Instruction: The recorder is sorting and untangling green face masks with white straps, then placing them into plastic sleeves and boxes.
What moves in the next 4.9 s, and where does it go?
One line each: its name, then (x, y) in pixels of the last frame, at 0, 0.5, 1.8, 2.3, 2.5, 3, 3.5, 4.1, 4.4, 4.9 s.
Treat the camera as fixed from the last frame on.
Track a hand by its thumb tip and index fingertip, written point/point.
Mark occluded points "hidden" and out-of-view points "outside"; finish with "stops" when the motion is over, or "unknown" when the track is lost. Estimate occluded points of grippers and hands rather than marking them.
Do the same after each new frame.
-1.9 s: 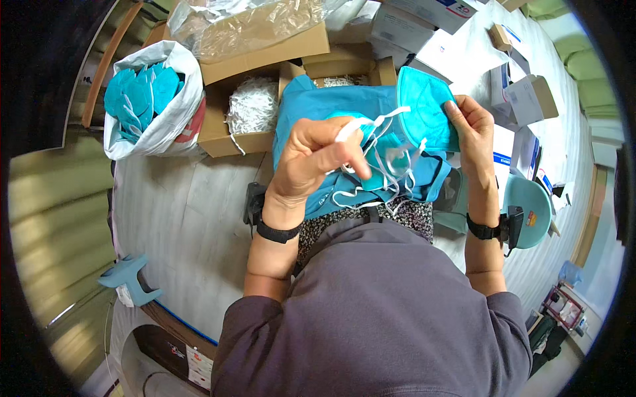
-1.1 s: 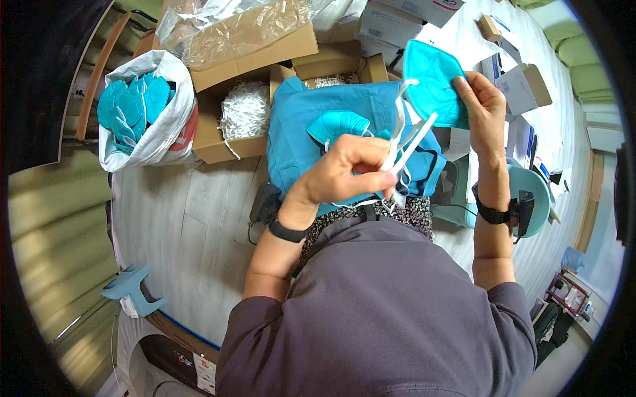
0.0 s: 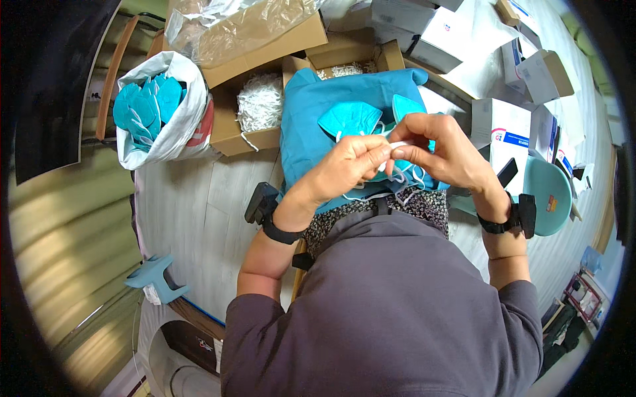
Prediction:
teal folded face mask: (407, 109) (410, 132) (406, 119) (410, 118) (410, 122) (414, 140) (402, 110) (359, 110) (351, 113) (362, 128)
left hand: (389, 150)/(387, 172) (362, 196)/(345, 215) (349, 97)/(362, 101) (353, 65)/(346, 59) (379, 112)/(377, 105) (396, 144)/(394, 145) (393, 135)/(389, 132) (348, 128)/(347, 120) (358, 132)/(354, 123) (337, 133)/(345, 129)
right hand: (397, 156)/(396, 144) (441, 160)/(457, 162) (404, 129)/(410, 137) (393, 153)/(397, 155) (390, 176)/(399, 177) (404, 197)/(423, 200) (401, 145)/(409, 130) (400, 136)/(400, 125) (377, 148)/(380, 140) (389, 131)/(376, 110)

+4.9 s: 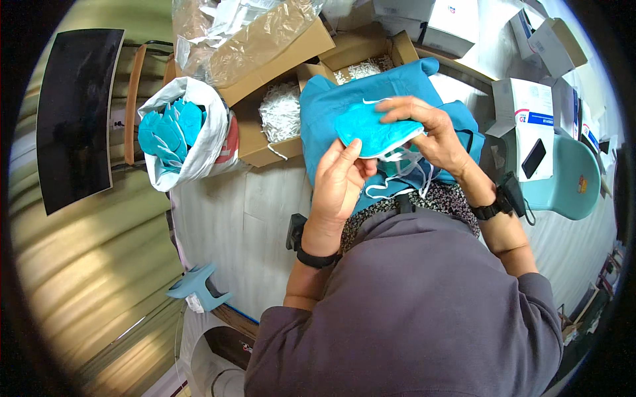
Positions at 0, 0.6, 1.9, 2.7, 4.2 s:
teal folded face mask: (378, 132) (369, 114) (323, 180) (352, 209) (349, 212)
teal folded face mask: (360, 112) (360, 112) (357, 117) (333, 135) (348, 141)
left hand: (352, 140)/(361, 135) (362, 143)/(358, 140) (298, 163)/(305, 166) (328, 155)/(331, 160) (338, 154)/(339, 163)
right hand: (406, 131)/(388, 111) (380, 131)/(386, 119) (359, 139)/(368, 130) (394, 99)/(391, 92) (356, 122)/(358, 106)

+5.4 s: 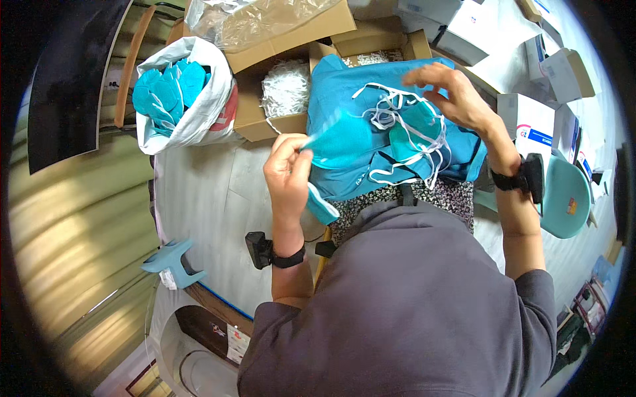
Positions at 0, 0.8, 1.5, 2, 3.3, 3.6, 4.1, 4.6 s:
teal folded face mask: (321, 205) (345, 215) (314, 171) (321, 153) (356, 199) (361, 190) (339, 201) (355, 196)
teal folded face mask: (340, 141) (375, 200) (372, 171) (386, 168) (369, 175) (374, 167) (352, 175) (370, 170)
teal folded face mask: (414, 131) (392, 132) (393, 133) (406, 149) (374, 129) (370, 116) (344, 120) (358, 108)
left hand: (306, 150)/(313, 146) (381, 161)/(380, 151) (370, 141)/(370, 132) (387, 150)/(393, 143) (354, 154)/(351, 149) (355, 134)/(351, 129) (328, 142)/(324, 139) (348, 131)/(346, 125)
right hand: (429, 93)/(410, 84) (412, 110)/(415, 113) (418, 121)/(419, 109) (407, 142)/(406, 140) (419, 90)/(418, 87) (375, 117)/(382, 113) (418, 91)/(415, 87) (357, 132)/(364, 118)

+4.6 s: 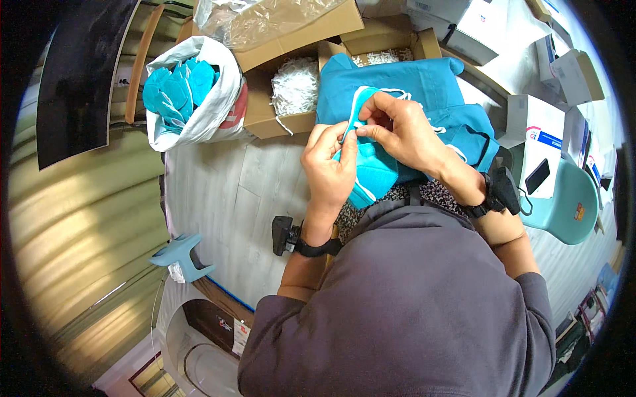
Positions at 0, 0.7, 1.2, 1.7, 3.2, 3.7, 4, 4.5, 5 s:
teal folded face mask: (360, 197) (350, 200) (314, 207) (335, 170) hidden hidden hidden hidden hidden
teal folded face mask: (375, 172) (364, 173) (325, 179) (340, 163) hidden hidden hidden hidden hidden
teal folded face mask: (361, 111) (350, 113) (324, 126) (340, 153) hidden hidden hidden hidden hidden
bunch of loose white straps: (405, 100) (405, 100) (405, 100) (405, 100) (402, 108) (424, 109) (384, 116) (275, 73) hidden
blue cloth apron: (393, 84) (393, 84) (393, 84) (393, 84) (393, 84) (393, 84) (399, 118) (385, 115) (400, 89)
left hand: (353, 133)/(351, 126) (338, 140)/(335, 135) (294, 150)/(294, 145) (282, 126)/(314, 127) (398, 114)/(393, 99) (431, 123)/(421, 106) (379, 102)/(386, 105) (283, 79)/(270, 74) (389, 113)/(380, 90)
right hand: (362, 133)/(369, 119) (356, 135)/(362, 129) (410, 118)/(408, 111) (343, 183)/(336, 132) (423, 114)/(420, 100) (445, 127)/(446, 98) (467, 159)/(464, 146) (467, 186)/(463, 174) (515, 79)/(509, 67)

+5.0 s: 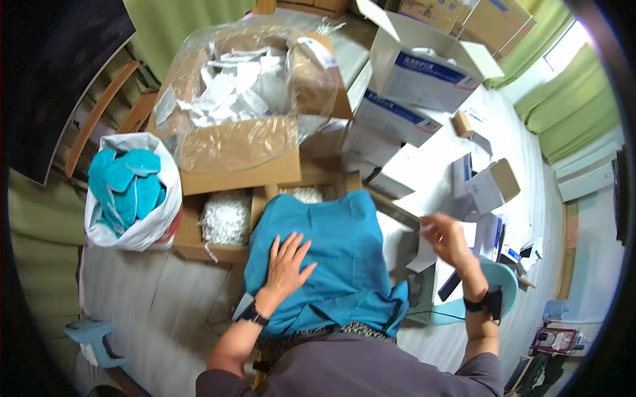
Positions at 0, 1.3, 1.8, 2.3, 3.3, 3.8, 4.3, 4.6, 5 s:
stack of white mask packets: hidden (425, 64) (445, 44) (429, 108) (319, 293) (328, 312) (319, 307) stops
white plastic mask wrapper: hidden hidden hidden hidden (327, 289) (339, 315) (333, 318) (337, 347) (333, 347)
teal face mask with white straps: hidden hidden hidden hidden hidden hidden hidden (347, 340) (336, 301)
left hand: (313, 263)/(307, 243) (284, 257)/(277, 244) (285, 259)/(279, 247) (326, 246)/(311, 212) (320, 276)/(328, 246) (343, 288)/(336, 284) (365, 336)/(364, 336) (333, 338)/(326, 346) (315, 283)/(321, 274)
right hand: (428, 232)/(425, 223) (426, 88)/(441, 79) (458, 53)/(454, 39) (458, 137)/(446, 110) (366, 288)/(364, 288) (351, 279)/(352, 282) (342, 280)/(350, 286) (348, 289)/(355, 291) (364, 307)/(368, 305)

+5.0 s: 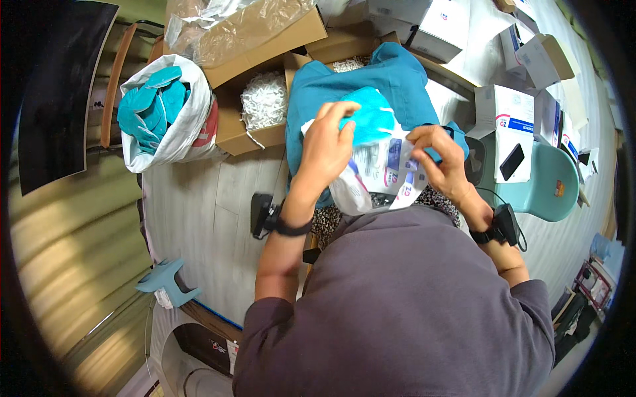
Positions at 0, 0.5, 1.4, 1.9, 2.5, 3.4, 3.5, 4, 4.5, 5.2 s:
stack of white mask packets: (370, 164) (370, 152) (348, 149) (348, 149) (335, 99) (349, 121) (349, 121) (355, 114) (339, 117) (338, 114)
white plastic mask wrapper: (378, 194) (382, 211) stops
teal face mask with white straps: (368, 114) (355, 108) (355, 108) (355, 108) (355, 108) hidden hidden hidden hidden hidden
white plastic mask wrapper: (373, 162) (382, 157) (394, 186) (400, 192) (395, 184) stops
teal face mask with white straps: hidden hidden hidden (401, 155) (382, 130) hidden hidden hidden hidden hidden
teal mask in white wrapper: hidden hidden hidden (341, 104) (334, 98) (379, 147) (377, 150) (373, 146) (388, 153) (383, 164)
left hand: (354, 123)/(359, 112) (381, 128)/(374, 113) (403, 164)/(400, 163) (356, 161)/(357, 165) (372, 190)/(369, 184) (389, 166)/(389, 164) (390, 174)/(390, 173) (373, 153)/(366, 153) (371, 136)/(359, 146) (375, 133)/(372, 130)
right hand: (415, 152)/(420, 150) (410, 133)/(420, 122) (401, 135)/(406, 141) (435, 139)/(440, 137) (366, 73)/(372, 71) (395, 82)/(404, 92) (401, 79)/(409, 90) (373, 91)/(388, 91) (369, 106)/(363, 89) (374, 120)/(379, 117)

